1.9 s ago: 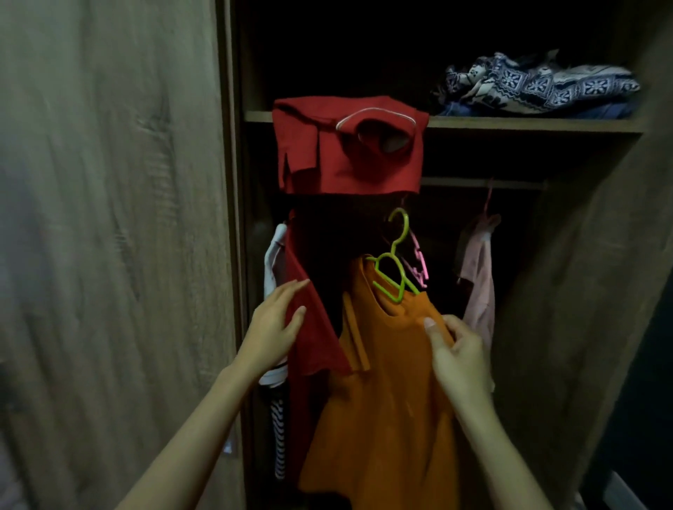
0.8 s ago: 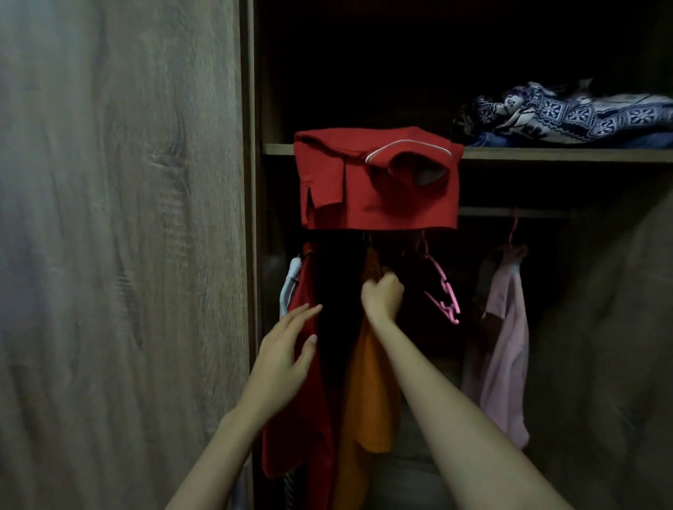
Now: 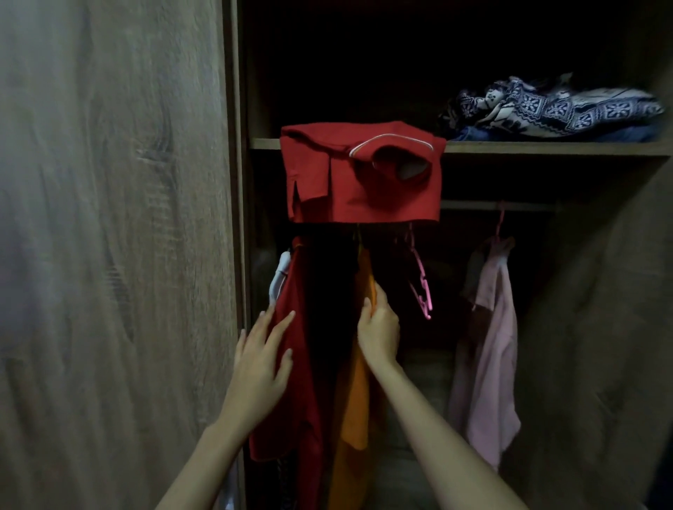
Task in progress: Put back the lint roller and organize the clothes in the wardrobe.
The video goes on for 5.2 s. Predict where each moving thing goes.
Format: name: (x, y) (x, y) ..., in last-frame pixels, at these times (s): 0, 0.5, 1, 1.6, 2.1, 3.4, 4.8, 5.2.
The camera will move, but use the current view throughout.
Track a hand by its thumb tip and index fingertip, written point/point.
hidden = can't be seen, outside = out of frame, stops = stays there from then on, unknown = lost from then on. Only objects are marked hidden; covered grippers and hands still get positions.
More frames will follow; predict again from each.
orange shirt on green hanger: (354, 389) (385, 370) stops
red polo shirt with white trim: (362, 175) (362, 175) (368, 174) (363, 213) (329, 304) (326, 423) (412, 477) (419, 478)
pink plastic hanger: (420, 276) (420, 276) (420, 276) (436, 263) (433, 256) (438, 243) (464, 393) (508, 382)
left hand: (290, 349)/(292, 310) (370, 221)/(347, 157) (358, 160)/(380, 118) (326, 173)/(341, 137) (265, 176)/(270, 167) (320, 290)/(307, 323) (399, 358)/(410, 373) (383, 343)/(396, 351)
right hand: (368, 298)/(375, 278) (422, 290)/(430, 265) (421, 286)/(440, 264) (432, 283)/(443, 266) (443, 265)/(441, 270) (456, 267)/(452, 270) (419, 370)/(423, 398) (469, 371)/(463, 384)

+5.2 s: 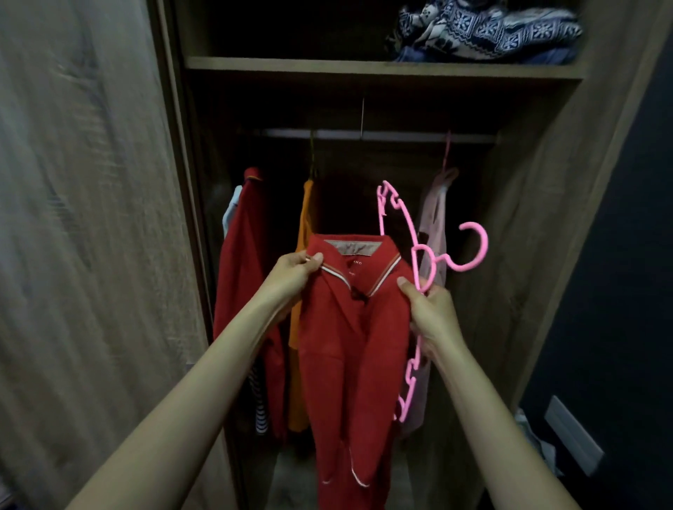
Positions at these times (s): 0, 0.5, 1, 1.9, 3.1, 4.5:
red polo shirt with white trim: (354, 363) (356, 378) (379, 370) (312, 378) (319, 339) (335, 339)
pink plastic hanger: (417, 276) (442, 235) (463, 258) (418, 321) (410, 228) (345, 193)
left hand: (324, 257)/(334, 262) (318, 257)/(300, 256) (290, 258)/(295, 257) (349, 256)/(346, 268) (355, 200)/(347, 202) (277, 181)/(271, 180)
right hand: (397, 278)/(394, 290) (425, 259)/(421, 264) (447, 267)/(442, 269) (419, 316)/(401, 325) (400, 357)/(381, 328) (434, 241)/(431, 218)

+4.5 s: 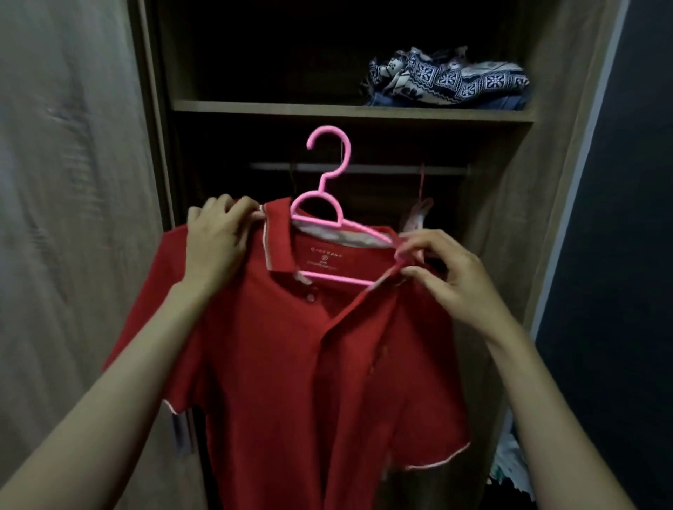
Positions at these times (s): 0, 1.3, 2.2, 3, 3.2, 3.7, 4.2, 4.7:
red polo shirt with white trim: (310, 368) (411, 404) (359, 332) (355, 315) (353, 318) (346, 321) stops
pink plastic hanger: (319, 226) (407, 260) (376, 209) (362, 197) stops
wooden sliding wardrobe door: (76, 252) (76, 252) (76, 252) (76, 252) (76, 252) (76, 252) (76, 252) outside
left hand: (256, 214)/(251, 213) (297, 260)/(302, 269) (274, 261)/(265, 231) (267, 272)/(268, 238) (271, 269)/(271, 238) (237, 285)/(232, 258) (74, 368)/(51, 344) (92, 384)/(80, 350)
right hand: (404, 270)/(400, 248) (511, 308)/(486, 308) (379, 240)/(374, 242) (356, 226)/(352, 229) (356, 231)/(360, 225) (334, 281)/(341, 257) (174, 381)/(196, 343) (174, 407)/(201, 376)

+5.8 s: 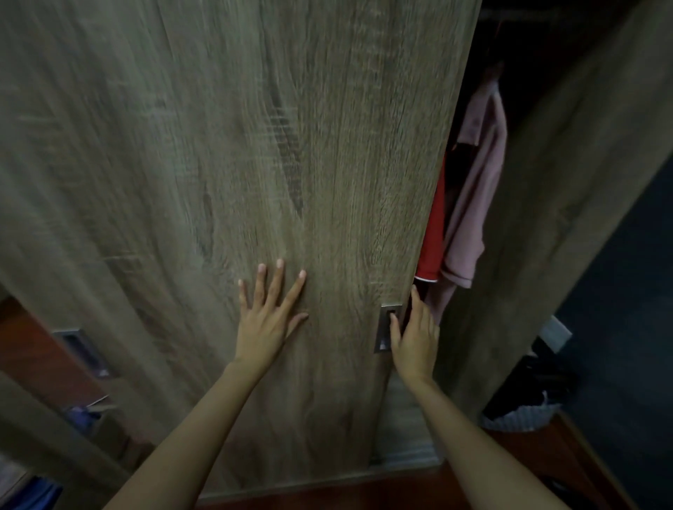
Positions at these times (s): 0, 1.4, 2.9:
wooden sliding wardrobe door: (263, 231) (406, 225) (428, 223)
left hand: (306, 313)/(297, 271) (432, 304)/(446, 270) (458, 298)/(465, 266)
right hand: (395, 316)/(415, 289) (519, 304)/(570, 302) (566, 311)/(559, 307)

